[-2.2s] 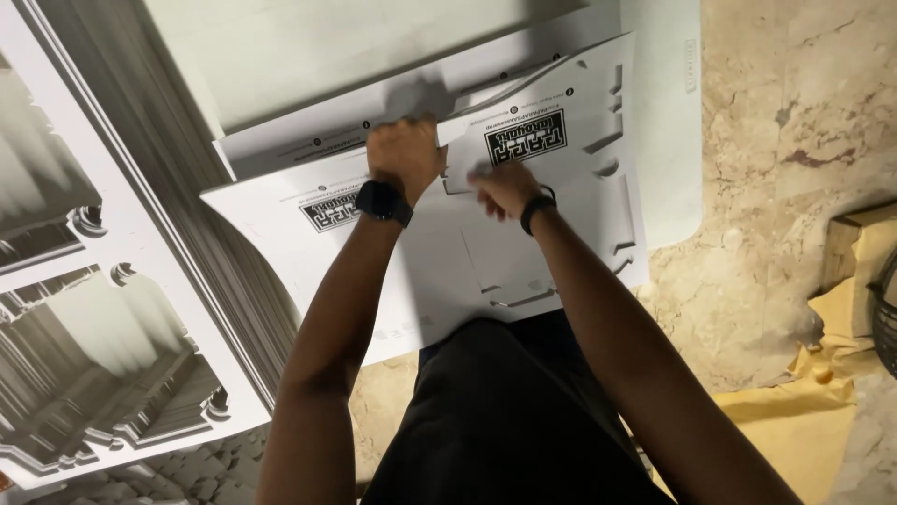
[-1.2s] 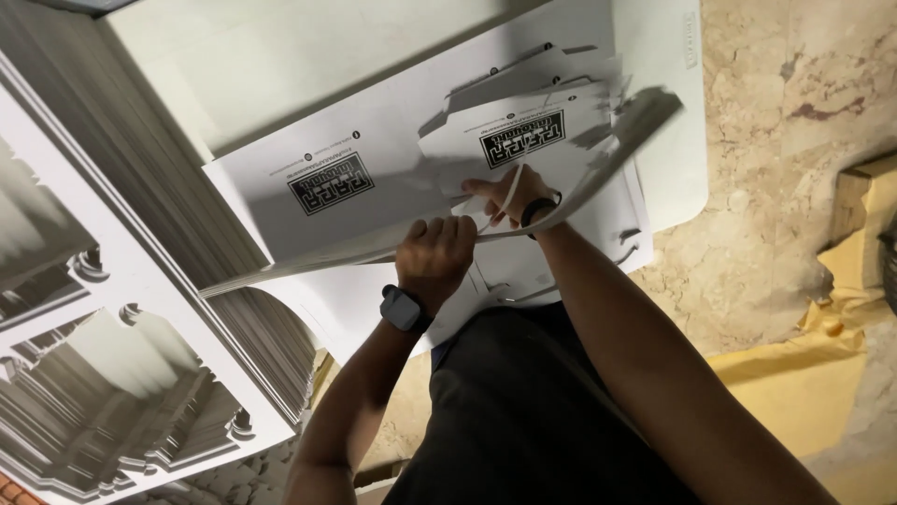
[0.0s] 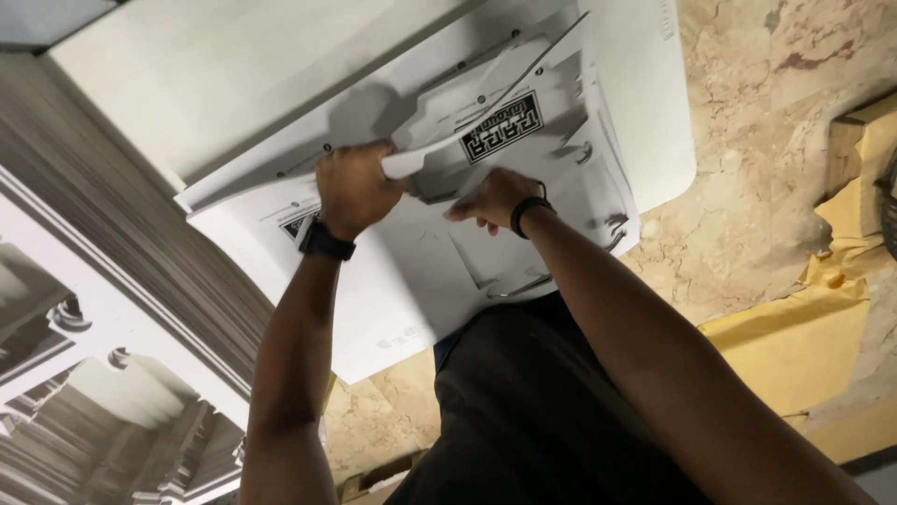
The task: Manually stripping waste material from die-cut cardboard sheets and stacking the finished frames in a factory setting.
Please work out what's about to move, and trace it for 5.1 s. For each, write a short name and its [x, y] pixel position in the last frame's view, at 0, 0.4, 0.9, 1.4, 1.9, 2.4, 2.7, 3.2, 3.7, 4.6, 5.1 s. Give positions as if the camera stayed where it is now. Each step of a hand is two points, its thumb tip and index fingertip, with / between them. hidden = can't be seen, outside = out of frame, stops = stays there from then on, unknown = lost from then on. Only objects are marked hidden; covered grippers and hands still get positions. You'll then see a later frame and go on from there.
white die-cut cardboard sheet bundle with two-window frame: [428, 224] [433, 253] [426, 239] [440, 206] [449, 283] [471, 270] [447, 235] [449, 213] [477, 217] [559, 316] [568, 345]
left hand: [401, 168]/[391, 167] [430, 223]/[426, 213] [318, 268]/[270, 267] [320, 307]/[299, 320] [357, 381]/[367, 401] [333, 384]/[332, 416] [409, 299]/[363, 287] [600, 265]/[594, 238] [625, 276]/[612, 248] [570, 369]/[564, 331] [573, 385]/[572, 354]
right hand: [451, 214]/[474, 220] [460, 215]/[476, 223] [447, 229]/[471, 236] [455, 227]/[467, 218] [455, 226]/[473, 225] [468, 190]/[481, 195] [633, 194]/[662, 182] [627, 245]/[644, 218] [622, 226]/[627, 208] [608, 240]/[598, 241] [612, 232]/[610, 231]

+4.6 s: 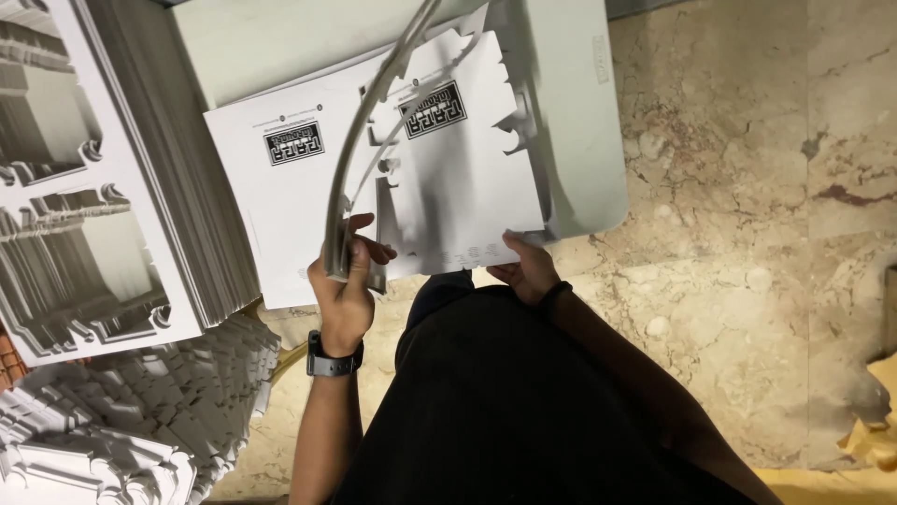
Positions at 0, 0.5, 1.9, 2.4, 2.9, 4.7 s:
white die-cut cardboard sheet bundle with two-window frame: [348, 182] [323, 180] [364, 207] [364, 207] [364, 207] [381, 156]
bundle of white box blanks with black logo: [455, 161] [457, 157] [452, 212] [457, 188] [376, 251] hidden
left hand: [355, 240]/[371, 220] [336, 233]/[351, 217] [374, 263]/[315, 256] [335, 303]/[331, 311] [259, 416]/[258, 398] outside
right hand: [500, 228]/[505, 240] [502, 219]/[509, 226] [522, 194]/[550, 121] [539, 183]/[542, 151] [393, 322]/[356, 255] [523, 145]/[519, 108]

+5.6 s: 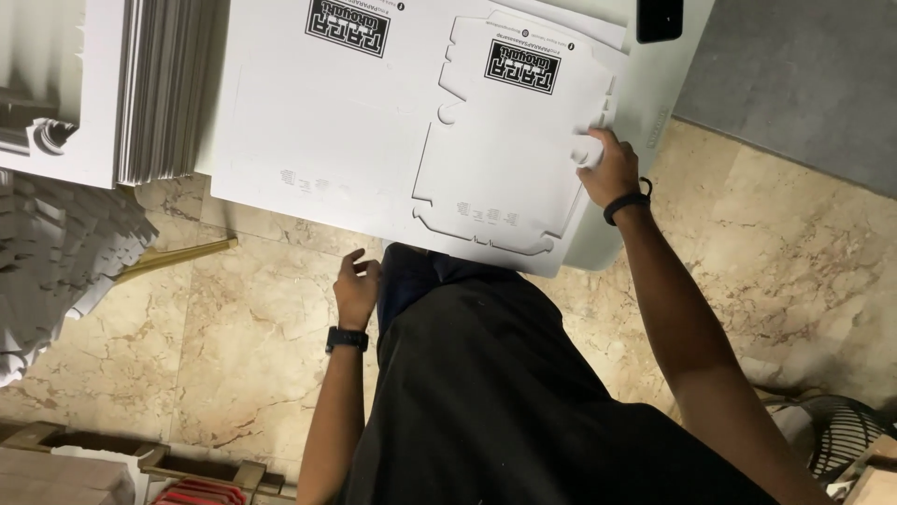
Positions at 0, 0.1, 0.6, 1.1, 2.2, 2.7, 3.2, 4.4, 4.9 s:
white die-cut cardboard sheet bundle with two-window frame: [421, 119] [417, 118] [423, 120] [435, 138] [439, 143] [432, 141] [421, 141] [402, 127] [411, 120]
left hand: [373, 264]/[361, 250] [364, 248]/[350, 242] [331, 214]/[327, 227] [313, 218]/[312, 230] [321, 212]/[310, 230] [320, 215]/[305, 233] [317, 216]/[308, 241] [279, 213]/[254, 226] [279, 201]/[267, 212]
right hand: [580, 172]/[591, 132] [580, 171]/[593, 129] [586, 170]/[589, 131] [529, 162]/[536, 104] [337, 229]/[314, 145] [335, 228]/[315, 143] [317, 219]/[313, 132] [264, 205]/[296, 120] [273, 205]/[304, 120]

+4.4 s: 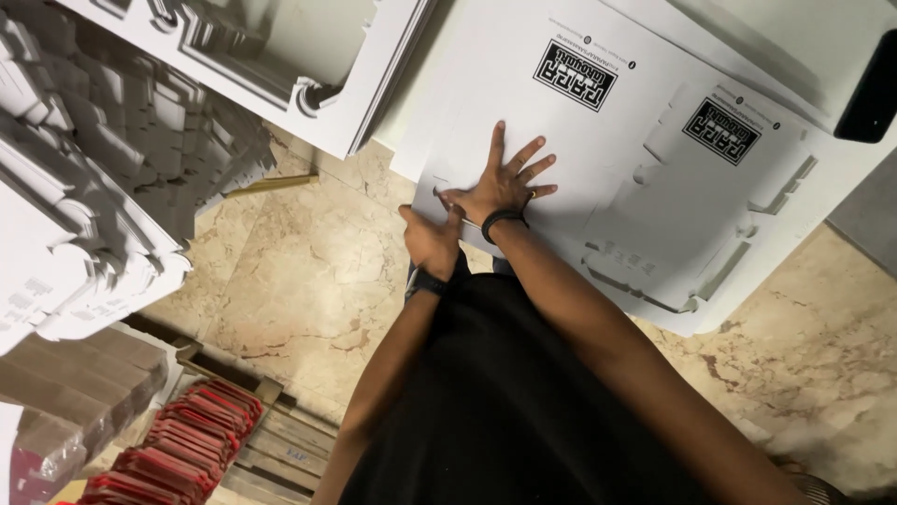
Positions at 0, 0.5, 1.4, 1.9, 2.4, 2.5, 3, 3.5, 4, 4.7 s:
white die-cut cardboard sheet bundle with two-window frame: [617, 168] [622, 165] [631, 162] [599, 169] [592, 165] [585, 165] [629, 167] [617, 171] [618, 175] [634, 166]
left hand: [447, 202]/[417, 205] [452, 191]/[430, 194] [478, 185]/[468, 140] [549, 249]/[616, 196] [552, 248]/[612, 193] [549, 243]/[611, 188] [550, 243]/[609, 177] [532, 130]/[536, 79] [504, 44]/[479, 21] [509, 48]/[495, 36]
right hand: [442, 193]/[503, 123] [446, 194]/[505, 122] [587, 257]/[579, 258] [565, 276]/[536, 267] [562, 269]/[531, 260] [548, 276]/[526, 263] [576, 248]/[561, 272] [577, 274]/[554, 263] [568, 294]/[580, 311] [509, 65]/[513, 78]

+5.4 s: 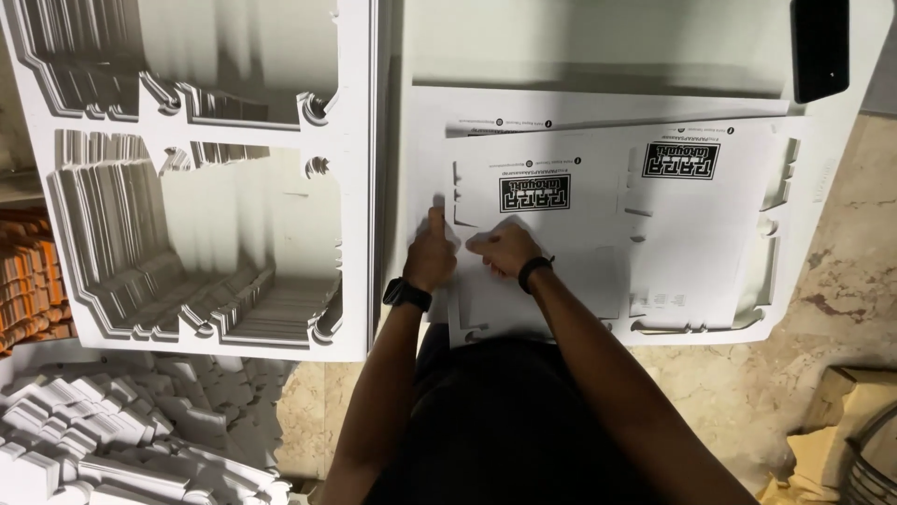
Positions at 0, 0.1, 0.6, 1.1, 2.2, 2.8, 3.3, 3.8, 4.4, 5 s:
white die-cut cardboard sheet bundle with two-window frame: [621, 233] [619, 236] [620, 235] [619, 240] [615, 242] [622, 240] [618, 231] [620, 232] [624, 234] [619, 255]
left hand: [448, 244]/[442, 209] [446, 242]/[440, 221] [453, 237]/[447, 238] [461, 255]/[449, 241] [463, 267]/[446, 232] [488, 279]/[468, 241] [608, 230]/[567, 159] [611, 234]/[579, 149] [614, 188]/[583, 145] [612, 191]/[580, 149]
right hand: [470, 244]/[482, 258] [467, 250]/[484, 259] [468, 246]/[485, 253] [477, 250]/[486, 256] [492, 267]/[496, 265] [542, 137]/[535, 129] [559, 139]/[552, 133] [576, 138]/[571, 130] [621, 153]/[637, 132] [619, 222]/[637, 206]

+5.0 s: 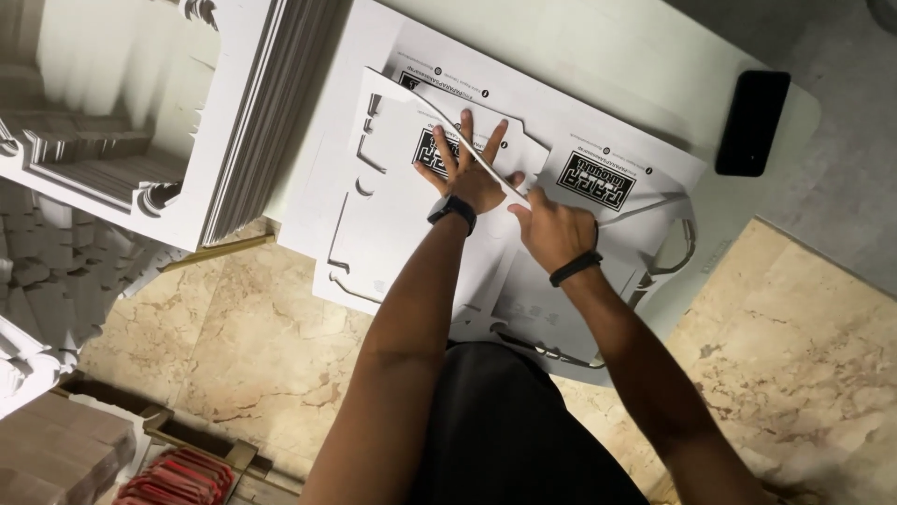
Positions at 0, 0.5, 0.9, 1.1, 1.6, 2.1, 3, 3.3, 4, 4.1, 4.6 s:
white die-cut cardboard sheet bundle with two-window frame: [505, 245] [511, 235] [514, 246] [518, 237] [525, 237] [516, 234] [514, 236] [538, 244] [535, 242] [525, 244] [516, 245]
left hand: [517, 177]/[502, 122] [518, 187]/[502, 122] [515, 191]/[502, 129] [502, 206]/[501, 138] [511, 226]/[490, 147] [501, 229]/[479, 140] [500, 256]/[485, 168] [493, 248]/[486, 171] [372, 202]/[370, 161] [364, 200]/[376, 158] [330, 233]/[347, 192]
right hand: [511, 208]/[534, 199] [536, 188]/[554, 193] [544, 217]/[559, 199] [543, 212]/[567, 192] [518, 214]/[531, 208] [514, 229]/[526, 229] [521, 239]/[528, 237] [538, 254]/[551, 246] [533, 247]/[551, 230] [543, 250]/[573, 223] [637, 295]/[649, 258]

